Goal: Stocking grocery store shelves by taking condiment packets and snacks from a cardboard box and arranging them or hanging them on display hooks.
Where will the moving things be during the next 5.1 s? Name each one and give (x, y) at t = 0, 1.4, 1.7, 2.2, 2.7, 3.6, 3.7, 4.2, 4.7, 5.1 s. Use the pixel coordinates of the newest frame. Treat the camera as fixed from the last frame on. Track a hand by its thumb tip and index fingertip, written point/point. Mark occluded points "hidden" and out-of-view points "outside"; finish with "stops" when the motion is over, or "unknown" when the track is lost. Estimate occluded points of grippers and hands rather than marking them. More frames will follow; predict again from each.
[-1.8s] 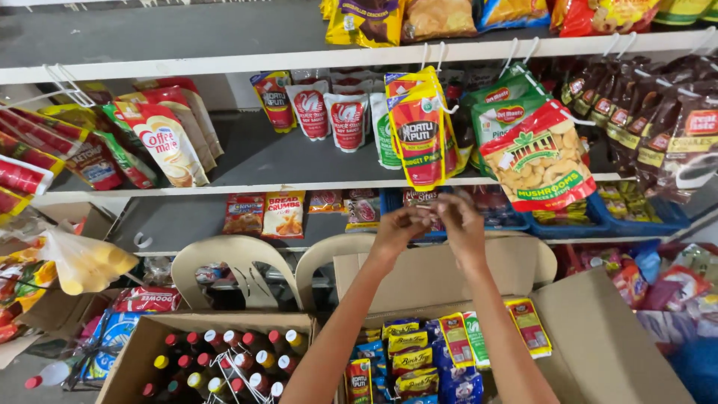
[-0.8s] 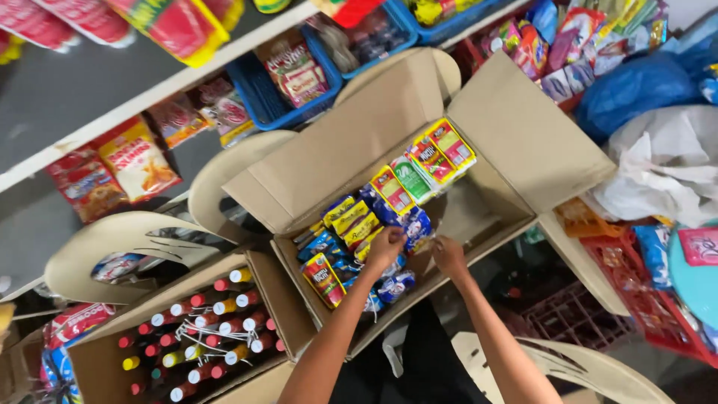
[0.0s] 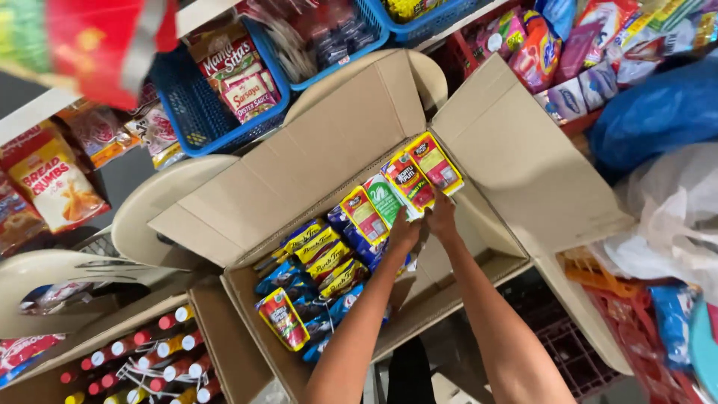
red and yellow Datu Puti soy sauce pouch: (409, 183) (398, 275) (393, 301) outside (226, 365) outside outside outside outside outside
left hand: (421, 218)/(403, 205) (407, 254)/(409, 252) (401, 283)/(410, 278) outside/(298, 364) outside unknown
right hand: (426, 209)/(434, 190) (423, 276)/(428, 254) (407, 270)/(411, 254) outside (153, 392)/(162, 375) unknown

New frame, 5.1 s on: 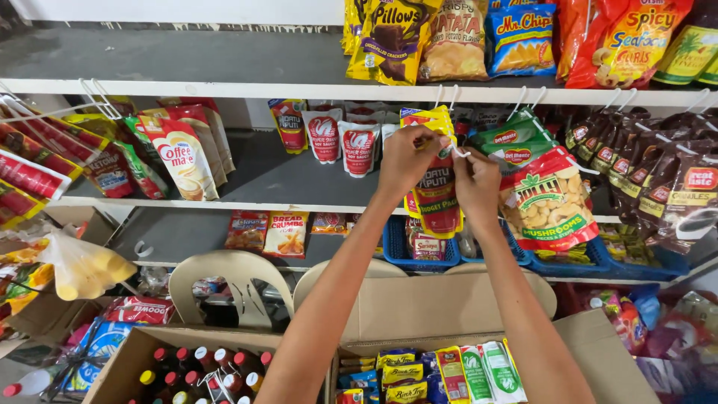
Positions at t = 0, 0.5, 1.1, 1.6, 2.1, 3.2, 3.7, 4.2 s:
left hand: (447, 140)/(440, 138) (389, 160)/(411, 158) (396, 165)/(421, 166) (400, 172)/(422, 173) (395, 177)/(402, 167) (427, 244)/(417, 226) (452, 330)/(455, 324) outside/(479, 403)
right hand: (456, 151)/(453, 158) (450, 157)/(465, 142) (430, 162)/(441, 145) (433, 161)/(440, 146) (433, 176)/(462, 151) (438, 245)/(460, 215) (478, 332)/(485, 315) outside

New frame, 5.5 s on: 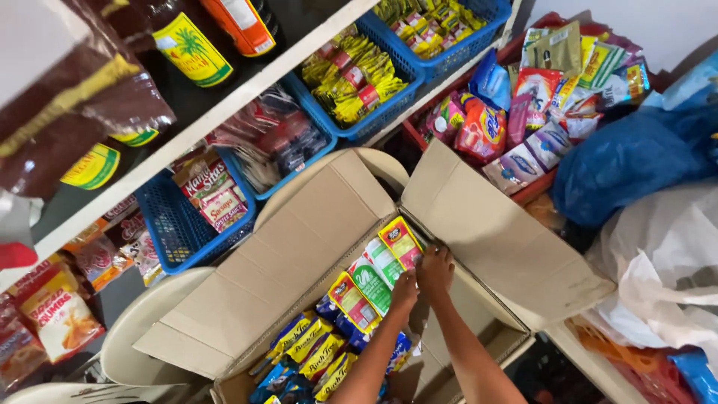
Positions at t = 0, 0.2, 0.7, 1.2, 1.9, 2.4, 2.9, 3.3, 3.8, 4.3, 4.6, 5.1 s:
red and yellow Datu Puti soy sauce pouch: (402, 244) (402, 247) (378, 334) outside outside outside hidden hidden outside outside outside outside
left hand: (413, 270)/(418, 274) (401, 271)/(406, 276) (390, 311)/(393, 311) outside outside outside unknown
right hand: (417, 259)/(431, 251) (412, 261)/(423, 256) (384, 376)/(385, 359) (382, 401)/(383, 393) outside outside unknown

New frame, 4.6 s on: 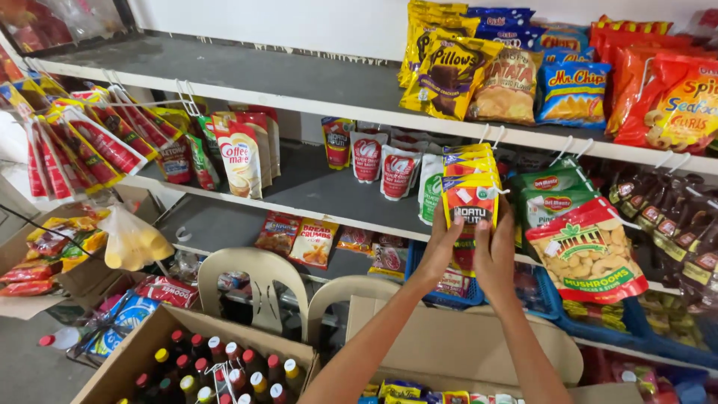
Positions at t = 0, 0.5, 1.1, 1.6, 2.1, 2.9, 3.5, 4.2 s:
left hand: (460, 217)/(444, 195) (445, 207)/(455, 197) (428, 200)/(455, 203) (444, 211)/(445, 206) (440, 200)/(462, 204) stops
right hand: (482, 219)/(497, 195) (508, 228)/(516, 204) (506, 221)/(485, 219) (503, 224)/(480, 221) (503, 226)/(484, 219) (505, 219)/(486, 208) (506, 216)/(488, 212) (506, 204)/(487, 201)

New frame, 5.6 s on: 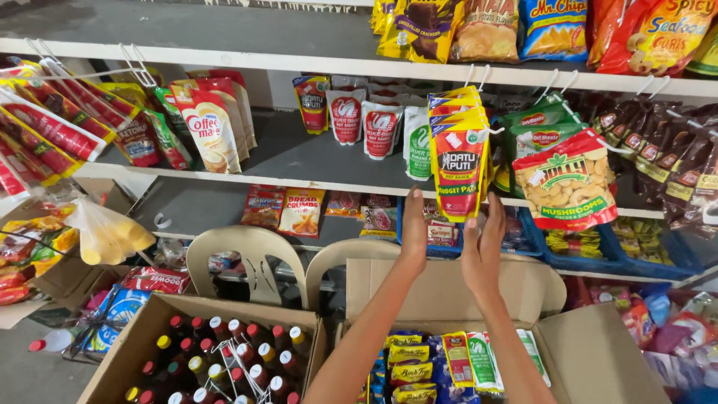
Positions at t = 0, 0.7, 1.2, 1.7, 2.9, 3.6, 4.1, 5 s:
red and yellow Datu Puti soy sauce pouch: (458, 358) (458, 358) (458, 358) (457, 374) (475, 371) (462, 305) (483, 210) (477, 214)
left hand: (416, 192)/(419, 184) (438, 351)/(442, 354) (474, 401)/outside (465, 401)/(462, 394) (500, 343)/(501, 342) (486, 293)/(479, 293) (508, 163)/(504, 165) (484, 157)/(478, 157)
right hand: (471, 220)/(491, 197) (481, 371)/(489, 354) outside (473, 400)/(485, 382) (497, 381)/(491, 360) (488, 286)/(482, 282) (523, 168)/(517, 170) (497, 162)/(495, 162)

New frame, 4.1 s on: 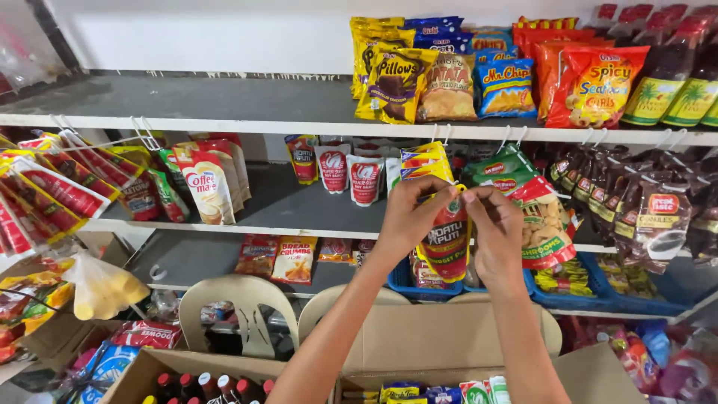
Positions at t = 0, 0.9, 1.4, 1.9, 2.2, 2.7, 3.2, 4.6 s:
red and yellow Datu Puti soy sauce pouch: (445, 236) (441, 240) (440, 211) (452, 222) (447, 229) (463, 227) stops
left hand: (451, 191)/(451, 194) (443, 191)/(439, 192) (441, 242)/(420, 219) (461, 258)/(458, 253) (448, 261)/(446, 252) (404, 388)/(402, 393) outside outside
right hand: (468, 196)/(464, 199) (454, 195)/(453, 196) (457, 236)/(455, 232) (467, 256)/(459, 256) (459, 265)/(449, 265) outside outside outside

